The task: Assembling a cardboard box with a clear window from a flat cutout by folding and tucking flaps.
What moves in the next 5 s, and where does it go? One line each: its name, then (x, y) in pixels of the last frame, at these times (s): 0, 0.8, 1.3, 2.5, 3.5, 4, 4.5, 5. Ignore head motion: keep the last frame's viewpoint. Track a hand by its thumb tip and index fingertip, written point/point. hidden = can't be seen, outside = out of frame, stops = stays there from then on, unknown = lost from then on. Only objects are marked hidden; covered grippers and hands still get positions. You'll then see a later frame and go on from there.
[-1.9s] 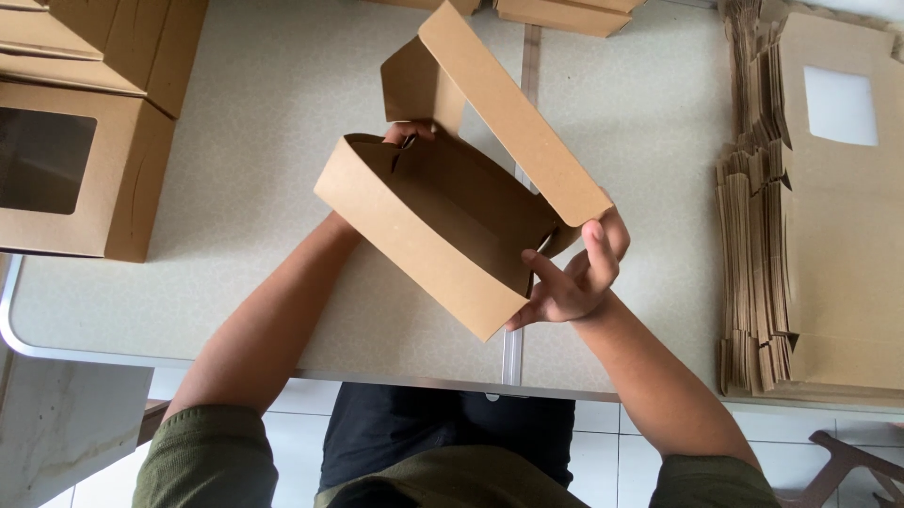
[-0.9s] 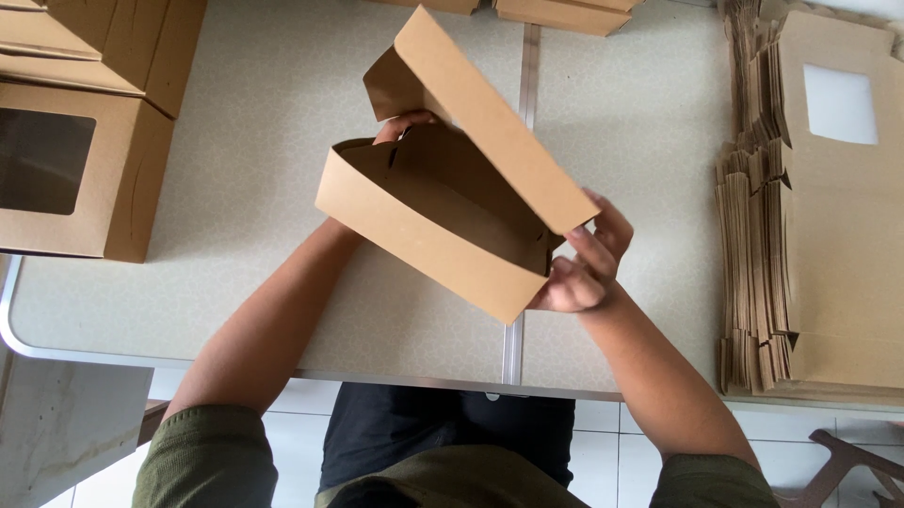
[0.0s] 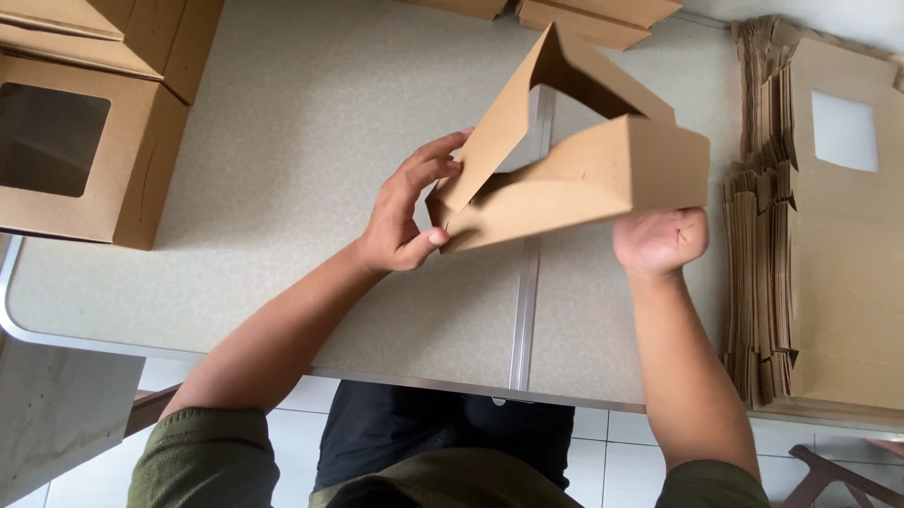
brown cardboard box with clear window: (568, 148) (535, 206) (537, 214) (539, 206) (526, 201) (499, 203) (470, 196) (467, 211)
left hand: (443, 244)/(460, 167) (429, 226)/(440, 169) (431, 241)/(449, 196) (454, 288)/(456, 221) (421, 268)/(423, 197) (389, 229)/(398, 154) (363, 208)/(374, 109) (377, 219)/(377, 139)
right hand: (677, 204)/(698, 150) (634, 243)/(654, 177) (625, 238)/(652, 178) (593, 245)/(655, 176) (572, 286)/(633, 158) (547, 295)/(614, 183) (500, 258)/(564, 206) (504, 268)/(575, 231)

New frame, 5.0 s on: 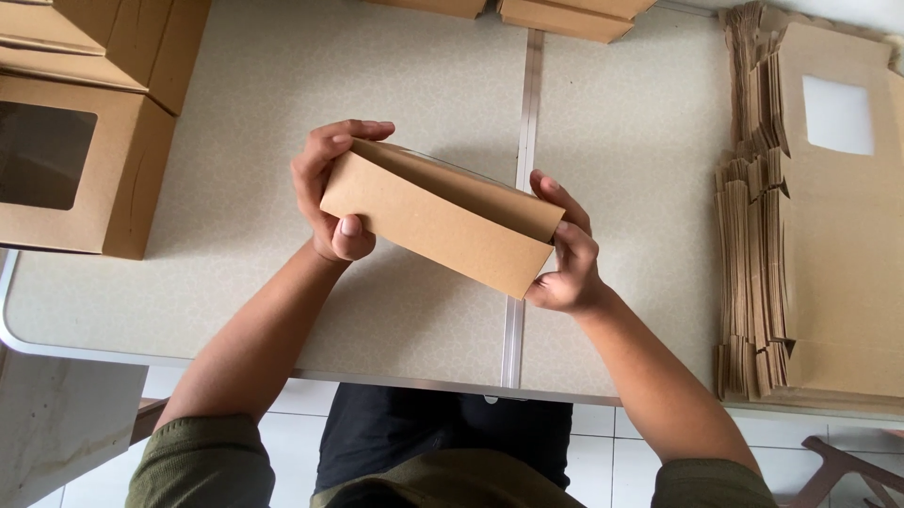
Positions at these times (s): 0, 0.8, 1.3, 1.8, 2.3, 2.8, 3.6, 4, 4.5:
brown cardboard box with clear window: (442, 212) (431, 205) (425, 179) (427, 146) (428, 147) (444, 145) (458, 136) (462, 131) (474, 122)
left hand: (351, 223)/(349, 144) (343, 208)/(342, 143) (332, 166)/(333, 121) (329, 120)/(329, 80) (366, 135)/(333, 81) (366, 152)/(356, 78) (396, 213)/(395, 100) (413, 223)/(407, 109) (414, 228)/(428, 135)
right hand: (486, 268)/(551, 228) (488, 261)/(558, 248) (488, 242)/(518, 219) (489, 231)/(528, 163) (481, 243)/(516, 162) (489, 229)/(514, 166) (520, 212)/(536, 159) (525, 217)/(537, 160) (527, 221)/(543, 167)

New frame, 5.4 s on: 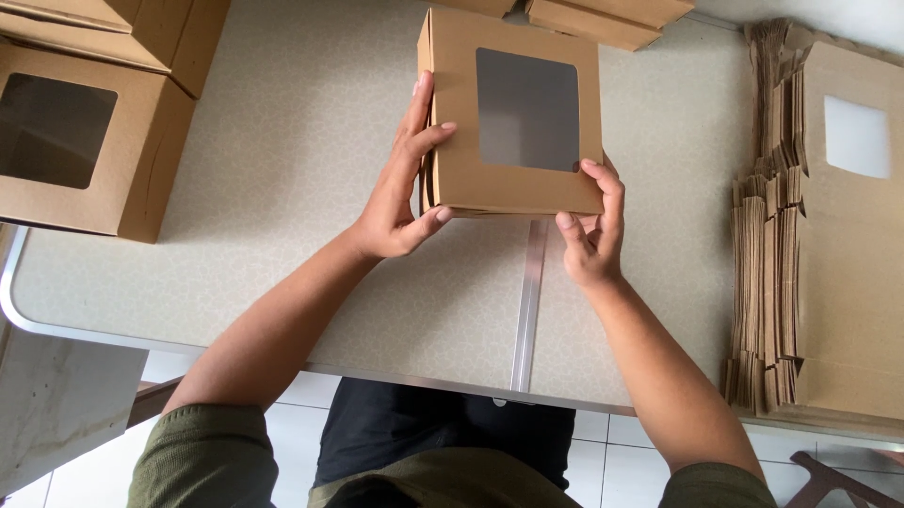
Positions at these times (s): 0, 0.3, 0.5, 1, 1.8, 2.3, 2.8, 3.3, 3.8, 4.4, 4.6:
brown cardboard box with clear window: (511, 116) (513, 114) (523, 112) (551, 139) (511, 128) (511, 126) (523, 110) stops
left hand: (450, 208)/(457, 131) (457, 206)/(456, 130) (468, 210)/(458, 137) (450, 208)/(426, 123) (454, 181)/(459, 133) (453, 174)/(445, 98) (452, 168)/(446, 102) (438, 180)/(430, 111) (430, 180)/(433, 131) (432, 157)/(453, 145) (437, 160)/(451, 138)
right hand: (566, 215)/(584, 166) (565, 214)/(582, 167) (563, 221)/(585, 173) (545, 271)/(583, 246) (562, 203)/(573, 170) (557, 202)/(574, 165) (566, 199)/(582, 169) (574, 199)/(585, 170) (592, 190)/(598, 162) (604, 188)/(595, 169) (602, 188)/(595, 168)

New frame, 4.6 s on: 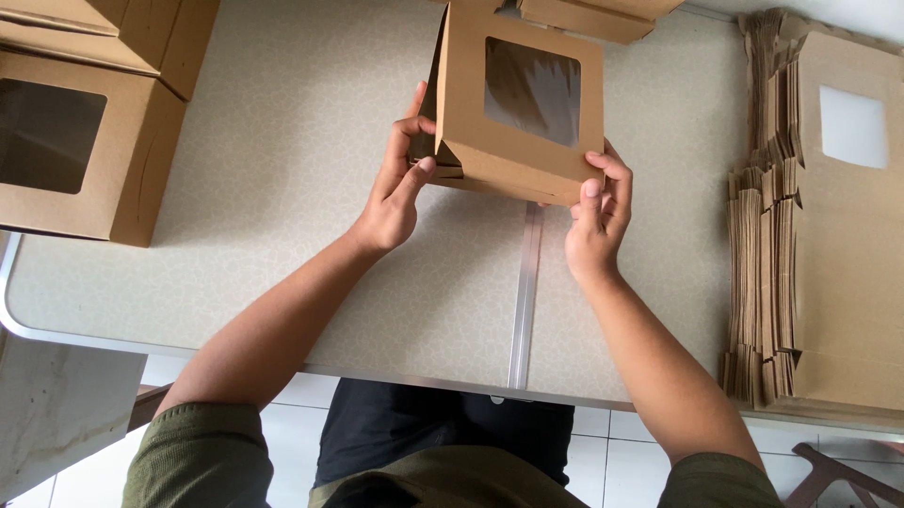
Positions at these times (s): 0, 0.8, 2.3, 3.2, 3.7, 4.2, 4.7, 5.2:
brown cardboard box with clear window: (517, 102) (512, 108) (499, 136) (519, 208) (527, 199) (523, 184) (515, 183) (447, 127)
left hand: (428, 158)/(441, 137) (422, 161)/(434, 153) (428, 174)/(375, 94) (446, 218)/(410, 179) (464, 268)/(428, 163) (431, 227)/(426, 156) (427, 227)/(421, 156) (307, 140)/(297, 81)
right hand: (594, 184)/(587, 164) (583, 187)/(581, 169) (545, 221)/(631, 184) (560, 221)/(656, 191) (548, 205)/(648, 176) (546, 210)/(649, 189) (542, 202)/(641, 171) (534, 207)/(584, 145)

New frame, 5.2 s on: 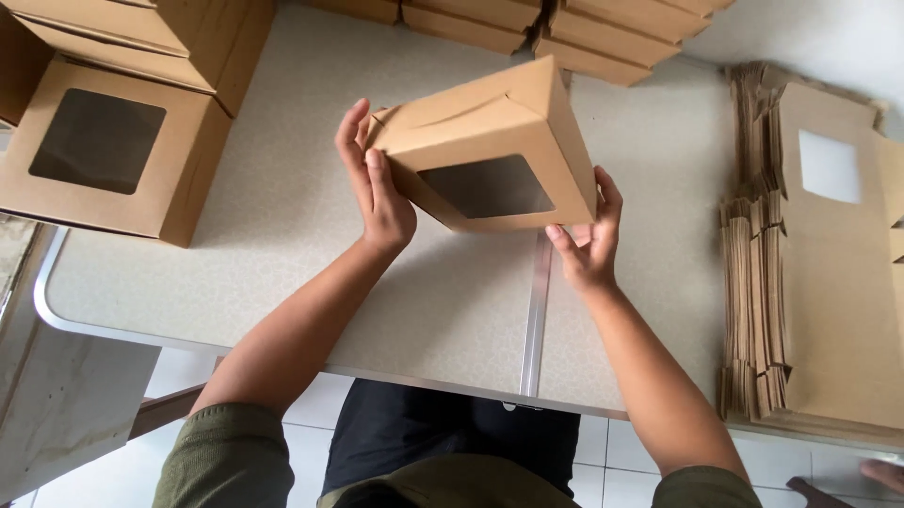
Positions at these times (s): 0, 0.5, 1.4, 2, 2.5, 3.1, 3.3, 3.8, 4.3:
brown cardboard box with clear window: (483, 150) (484, 155) (117, 185) (3, 150) outside (13, 123) (25, 122) stops
left hand: (365, 155)/(361, 104) (372, 132)/(376, 99) (398, 123)/(439, 130) (392, 125)/(432, 133) (393, 123)/(432, 136) (391, 124)/(431, 137) (389, 124)/(430, 137) stops
right hand: (555, 225)/(601, 171) (531, 220)/(551, 187) (191, 213)/(255, 158) (101, 292)/(27, 238) (92, 244)/(43, 209) (151, 234)/(50, 198) (156, 229)/(69, 190) (142, 234)/(66, 193) (140, 235)/(67, 194)

